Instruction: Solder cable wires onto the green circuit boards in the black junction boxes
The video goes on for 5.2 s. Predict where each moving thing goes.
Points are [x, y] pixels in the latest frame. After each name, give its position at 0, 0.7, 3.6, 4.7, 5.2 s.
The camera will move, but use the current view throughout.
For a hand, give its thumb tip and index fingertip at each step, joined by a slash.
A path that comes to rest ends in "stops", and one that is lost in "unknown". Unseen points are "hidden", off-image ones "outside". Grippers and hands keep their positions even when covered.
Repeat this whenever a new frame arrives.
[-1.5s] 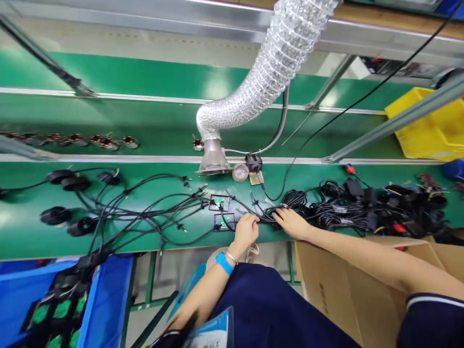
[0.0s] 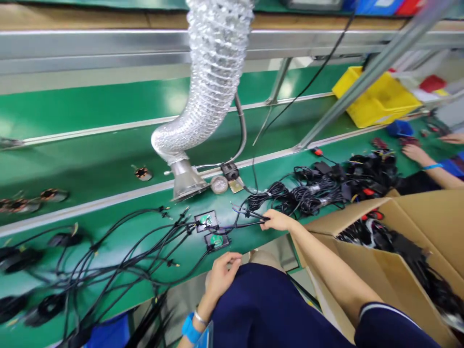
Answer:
black junction box with green circuit board: [217, 241] [216, 239] [207, 243] [206, 246] [207, 252]
bunch of black power cables: [272, 220] [265, 233] [251, 239] [258, 231] [261, 227]
left hand: [240, 258]/[242, 257] [223, 220]/[225, 218] [184, 250]/[188, 245] [207, 255]/[209, 252] [204, 246]/[206, 238]

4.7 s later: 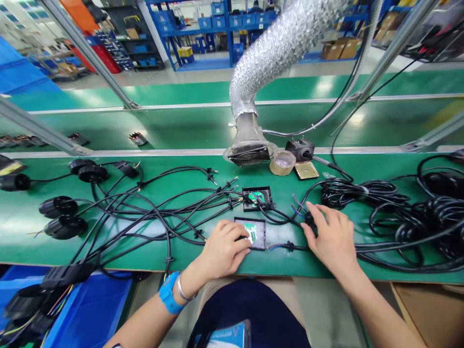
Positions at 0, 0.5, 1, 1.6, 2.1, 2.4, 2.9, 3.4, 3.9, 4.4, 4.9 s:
soldering iron: [324, 162] [327, 160] [328, 158] [337, 160] [333, 160] [335, 168] [392, 108] [320, 181] [310, 197] [299, 217] [297, 247]
black junction box with green circuit board: [250, 234] [254, 240] [259, 235] [255, 230] [255, 230] [255, 230] [255, 230] [255, 230] [255, 230] [253, 234] [250, 228]
black junction box with green circuit board: [257, 198] [257, 198] [257, 198] [257, 198] [257, 198] [257, 198] [257, 198] [257, 198] [258, 196] [255, 188] [255, 188]
bunch of black power cables: [355, 242] [367, 235] [367, 235] [379, 225] [380, 227] [382, 228] [391, 220] [368, 214] stops
black power cable with blue and brown wires: hidden hidden hidden hidden hidden hidden hidden hidden hidden [283, 231] [280, 243]
black cable with stripped wire ends: hidden hidden hidden hidden hidden hidden hidden [216, 243] [216, 243] [196, 240] [204, 239]
left hand: [248, 250]/[251, 248] [249, 230]/[253, 222] [269, 260]/[265, 221] [340, 213]/[350, 198] [349, 221]/[357, 208] [353, 219]/[351, 197] [358, 212]/[324, 188] [284, 275]/[284, 261] [273, 213]/[271, 207] [245, 247]/[242, 231] [264, 238]/[268, 226]
right hand: [309, 222]/[313, 205] [321, 164]/[324, 159] [311, 157]/[311, 155] [316, 162]/[311, 158] [316, 163]/[311, 160] [321, 170]/[317, 162] [393, 111]/[371, 111] [300, 178]/[303, 171] [292, 193]/[290, 192] [285, 215]/[286, 210] [281, 248]/[281, 245]

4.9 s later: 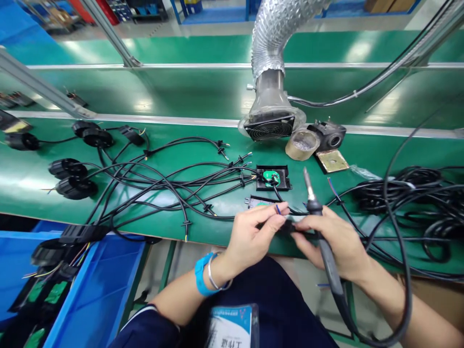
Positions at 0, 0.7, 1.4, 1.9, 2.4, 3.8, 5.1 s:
soldering iron: [320, 232] [317, 218] [312, 212] [298, 219] [315, 219] [328, 219] [320, 237]
black junction box with green circuit board: [264, 206] [264, 206] [264, 206] [273, 212] [277, 208] stops
black power cable with blue and brown wires: [299, 225] [287, 260] [293, 244] [284, 233] [288, 239] stops
left hand: [282, 218]/[287, 207] [254, 241]/[262, 247] [286, 216]/[287, 218] [268, 208]/[266, 214] [271, 204]/[268, 211] [272, 203]/[267, 208] [271, 202]/[264, 208]
right hand: [298, 231]/[300, 228] [297, 218]/[300, 210] [291, 209]/[296, 203] [282, 217]/[283, 211] [299, 212]/[294, 198] [310, 215]/[298, 209] [306, 227]/[295, 218]

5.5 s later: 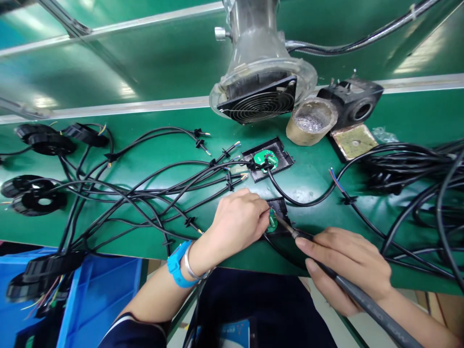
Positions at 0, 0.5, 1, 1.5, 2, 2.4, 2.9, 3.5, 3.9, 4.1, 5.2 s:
soldering iron: [338, 278] [353, 288] [320, 248] [314, 245] [313, 247] [340, 257] [343, 282] [341, 281] [322, 292] [348, 303] [425, 125]
black power cable with blue and brown wires: [290, 260] [291, 261] [287, 258] [285, 260] [283, 259] [287, 258] [287, 257] [286, 256] [284, 254] [288, 259] [300, 267]
left hand: [268, 210]/[260, 218] [268, 211]/[258, 220] [268, 212]/[261, 218] [269, 223]/[268, 223] [263, 220]/[266, 224] [267, 216]/[271, 218] [266, 215]/[271, 218] [266, 217]/[272, 217] [265, 216]/[271, 218] stops
right hand: [314, 256]/[300, 246] [331, 265]/[316, 255] [296, 242]/[293, 244] [288, 238]/[289, 229] [288, 237]/[290, 232] [315, 249]/[308, 237] [319, 264]/[306, 249] [320, 261]/[305, 247] [308, 273]/[295, 261] [328, 282]/[314, 270] [380, 126]/[375, 113]

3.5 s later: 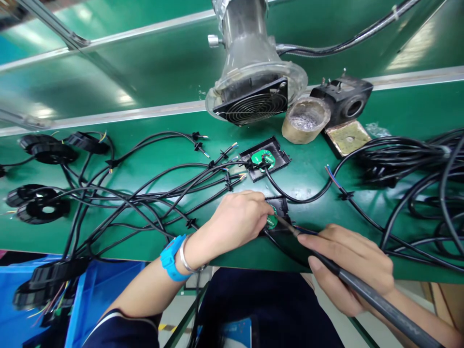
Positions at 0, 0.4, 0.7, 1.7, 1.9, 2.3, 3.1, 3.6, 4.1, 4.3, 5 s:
soldering iron: [339, 273] [323, 286] [347, 296] [415, 118] [394, 114] [379, 125] stops
black junction box with green circuit board: [274, 215] [274, 215] [274, 215] [275, 215] [273, 218] [268, 222] [254, 227] [253, 225] [255, 227] [254, 225] [245, 224]
black power cable with blue and brown wires: [287, 252] [285, 251] [289, 256] [300, 263] [299, 265] [297, 270] [287, 241] [282, 235] [280, 234] stops
left hand: [266, 215]/[272, 215] [264, 214]/[271, 216] [264, 214]/[271, 216] [263, 212]/[271, 214] [263, 213]/[271, 216] [264, 251]/[263, 201] [247, 247]/[259, 217] [243, 244]/[263, 226] [246, 244]/[258, 221] [243, 245]/[265, 227] [251, 266]/[264, 234]
right hand: [319, 255]/[303, 242] [308, 268]/[295, 256] [328, 275]/[313, 264] [370, 122]/[365, 110] [356, 119]/[352, 102] [323, 213]/[338, 192] [278, 238]/[274, 236] [279, 233]/[277, 233] [280, 227]/[279, 230] [278, 226]/[279, 231] [281, 230]/[271, 222]

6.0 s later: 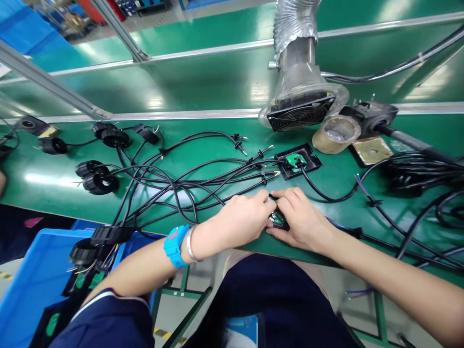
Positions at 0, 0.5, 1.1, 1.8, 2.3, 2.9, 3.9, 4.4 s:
black power cable with blue and brown wires: [337, 232] [337, 232] [337, 232] [337, 232] [337, 232] [337, 232] [316, 228] [323, 233]
left hand: [267, 220]/[269, 209] [269, 214]/[264, 209] [249, 212]/[252, 214] [251, 207]/[250, 215] [247, 213]/[250, 211] [250, 214]/[252, 216] [254, 219]/[250, 220] [254, 221]/[249, 223]
right hand: [269, 227]/[275, 211] [270, 228]/[273, 212] [266, 228]/[271, 212] [268, 214]/[268, 210] [272, 213]/[266, 213] [257, 229]/[262, 207] [302, 230]/[296, 217] [249, 239]/[260, 213]

